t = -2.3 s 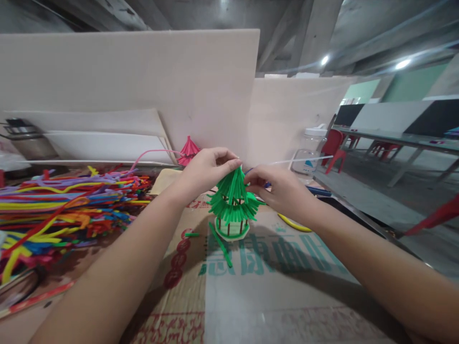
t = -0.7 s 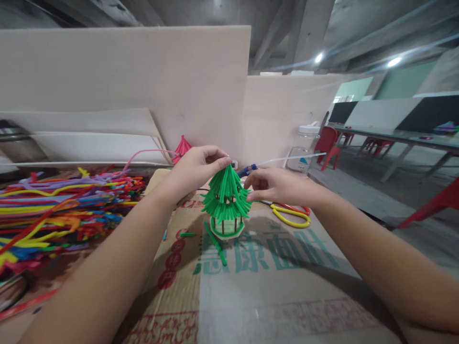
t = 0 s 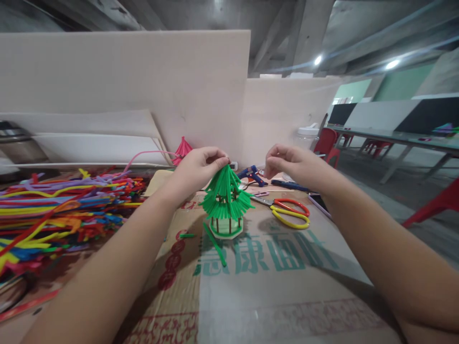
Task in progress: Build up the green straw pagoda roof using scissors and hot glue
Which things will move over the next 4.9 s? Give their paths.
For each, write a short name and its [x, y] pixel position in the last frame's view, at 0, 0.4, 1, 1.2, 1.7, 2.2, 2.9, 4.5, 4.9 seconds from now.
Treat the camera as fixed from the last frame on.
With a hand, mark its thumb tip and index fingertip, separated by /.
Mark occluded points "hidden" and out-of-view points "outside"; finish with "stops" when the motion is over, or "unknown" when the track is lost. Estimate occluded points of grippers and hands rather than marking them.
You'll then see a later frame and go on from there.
green pipe-cleaner pagoda: [226, 203] [225, 202] [224, 201] [225, 201] [225, 200] [226, 200] [225, 200] [233, 213] [233, 213]
left hand: [231, 159]/[228, 167] [230, 159]/[226, 166] [231, 159]/[228, 165] [230, 160]/[228, 166] [230, 159]/[228, 164] [231, 159]/[228, 166] [232, 160]/[228, 164] [291, 225]/[291, 233] [215, 142]/[215, 202]
right hand: [263, 162]/[267, 167] [297, 126]/[305, 138] [263, 187]/[258, 187] [273, 206]/[263, 203] [279, 191]/[285, 197] [296, 215]/[294, 216] unknown

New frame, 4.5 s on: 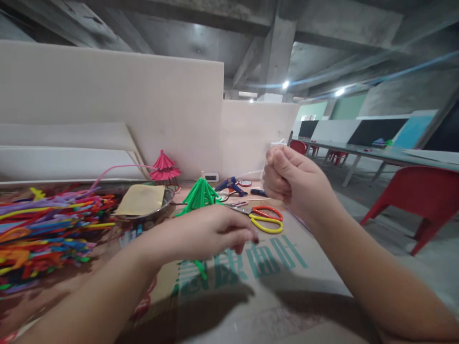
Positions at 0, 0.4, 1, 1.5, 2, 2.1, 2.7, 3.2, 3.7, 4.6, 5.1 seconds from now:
green pipe-cleaner pagoda: [201, 203] [201, 203] [201, 203] [201, 203] [201, 203] [201, 203] [201, 203] [201, 203] [201, 203] [206, 214] [206, 214]
left hand: [259, 235]/[262, 242] [184, 174]/[189, 221] [236, 193]/[239, 186] [240, 200]/[242, 191] [234, 192]/[234, 195] [234, 192]/[234, 195] [226, 179]/[231, 164] [240, 184]/[237, 168] [204, 161]/[200, 155] [209, 168]/[204, 164] [210, 173]/[205, 177]
right hand: [272, 148]/[275, 164] [276, 150]/[278, 168] [241, 180]/[232, 188] [252, 170]/[237, 174] [248, 172]/[237, 176] [249, 171]/[236, 176] [236, 190]/[231, 177] [245, 185]/[244, 196] [255, 176]/[268, 176] [266, 178]/[270, 184] unknown

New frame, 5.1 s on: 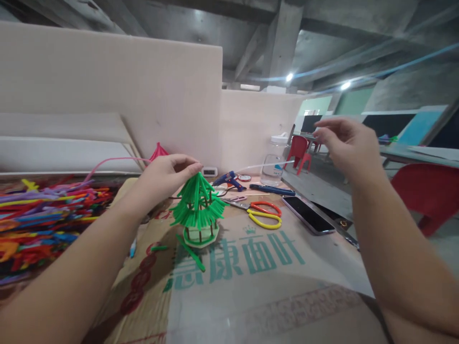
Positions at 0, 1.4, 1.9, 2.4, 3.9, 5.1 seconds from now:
blue hot glue gun: [229, 179] [229, 179] [229, 179] [229, 179] [229, 181] [243, 180]
left hand: [204, 167]/[200, 172] [195, 175]/[197, 173] [199, 174]/[198, 176] [198, 172]/[198, 174] [194, 202]/[205, 179] [195, 171]/[195, 175]

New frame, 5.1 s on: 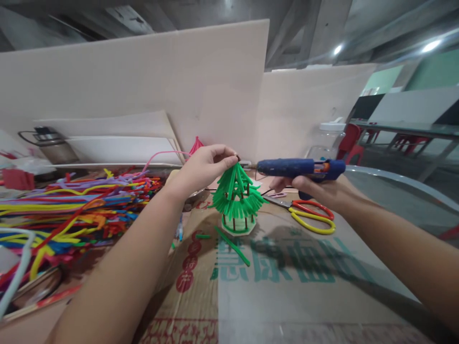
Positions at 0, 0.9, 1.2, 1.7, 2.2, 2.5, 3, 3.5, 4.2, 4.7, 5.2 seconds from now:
blue hot glue gun: [301, 170] [283, 185] [283, 184] [282, 187] [282, 186] [282, 185] [282, 186] [283, 185] [285, 183] [286, 181] [289, 176]
left hand: [240, 159]/[238, 163] [240, 188]/[241, 158] [239, 191]/[242, 160] [237, 191]/[241, 159] [237, 191]/[241, 160] [238, 191]/[241, 161] [236, 191]/[240, 161] [236, 191]/[242, 162] [237, 192]/[242, 161] [238, 192]/[244, 161] [239, 192]/[248, 164]
right hand: [286, 179]/[279, 188] [267, 198]/[270, 185] [267, 198]/[267, 183] [266, 201]/[269, 188] [267, 200]/[270, 186] [268, 200]/[270, 185] [269, 199]/[270, 185] [270, 199]/[272, 186] [268, 197]/[276, 185] [269, 194]/[276, 184] [268, 191]/[278, 181]

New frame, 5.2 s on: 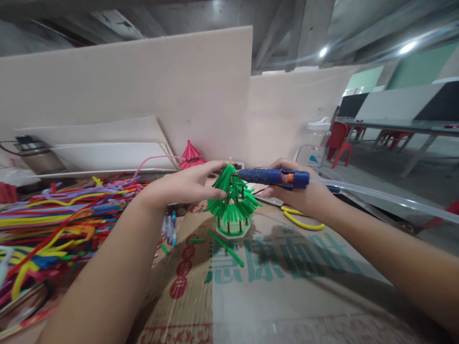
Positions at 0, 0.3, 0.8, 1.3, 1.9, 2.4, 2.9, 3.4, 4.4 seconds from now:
green pipe-cleaner pagoda: [232, 202] [232, 202] [231, 201] [229, 202] [227, 202] [226, 204] [227, 202] [236, 197] [218, 199]
blue hot glue gun: [276, 178] [280, 172] [285, 160] [278, 156] [257, 176] [258, 192] [258, 192] [265, 188] [257, 171]
left hand: [229, 195]/[238, 167] [229, 195]/[234, 165] [232, 160]/[233, 158] [233, 159]/[233, 162] [230, 162]/[230, 163] [230, 165]/[232, 167] [227, 163]/[229, 166] [234, 164]/[237, 155] [218, 159]/[217, 159]
right hand: [257, 192]/[267, 182] [261, 183]/[268, 177] [273, 166]/[270, 178] [267, 161]/[264, 170] [253, 183]/[258, 185] [269, 212]/[276, 218] [245, 222]/[257, 226] [273, 196]/[259, 186] [260, 182]/[259, 178]

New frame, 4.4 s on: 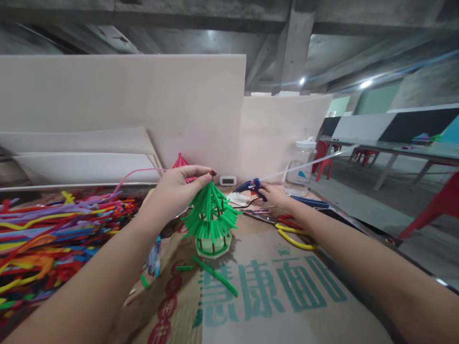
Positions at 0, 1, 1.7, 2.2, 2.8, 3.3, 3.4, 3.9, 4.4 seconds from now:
green pipe-cleaner pagoda: [212, 219] [216, 217] [215, 217] [218, 215] [219, 216] [219, 216] [220, 216] [220, 218] [227, 219]
long green pipe-cleaner piece: [216, 276] [216, 276] [197, 282] [233, 215] [237, 222] [247, 199] [247, 201] [242, 223] [240, 227]
left hand: [213, 176]/[211, 175] [216, 174]/[214, 177] [216, 177]/[216, 179] [213, 172]/[215, 178] [229, 182]/[224, 193] [216, 172]/[212, 160] [217, 176]/[213, 165] [219, 181]/[217, 181] [225, 181]/[223, 182]
right hand: [254, 198]/[253, 193] [267, 206]/[264, 199] [222, 283]/[226, 287] [242, 238]/[245, 244] [235, 219]/[234, 228] [240, 196]/[246, 212] [243, 197]/[246, 210] [238, 215]/[251, 230] [237, 220]/[246, 233]

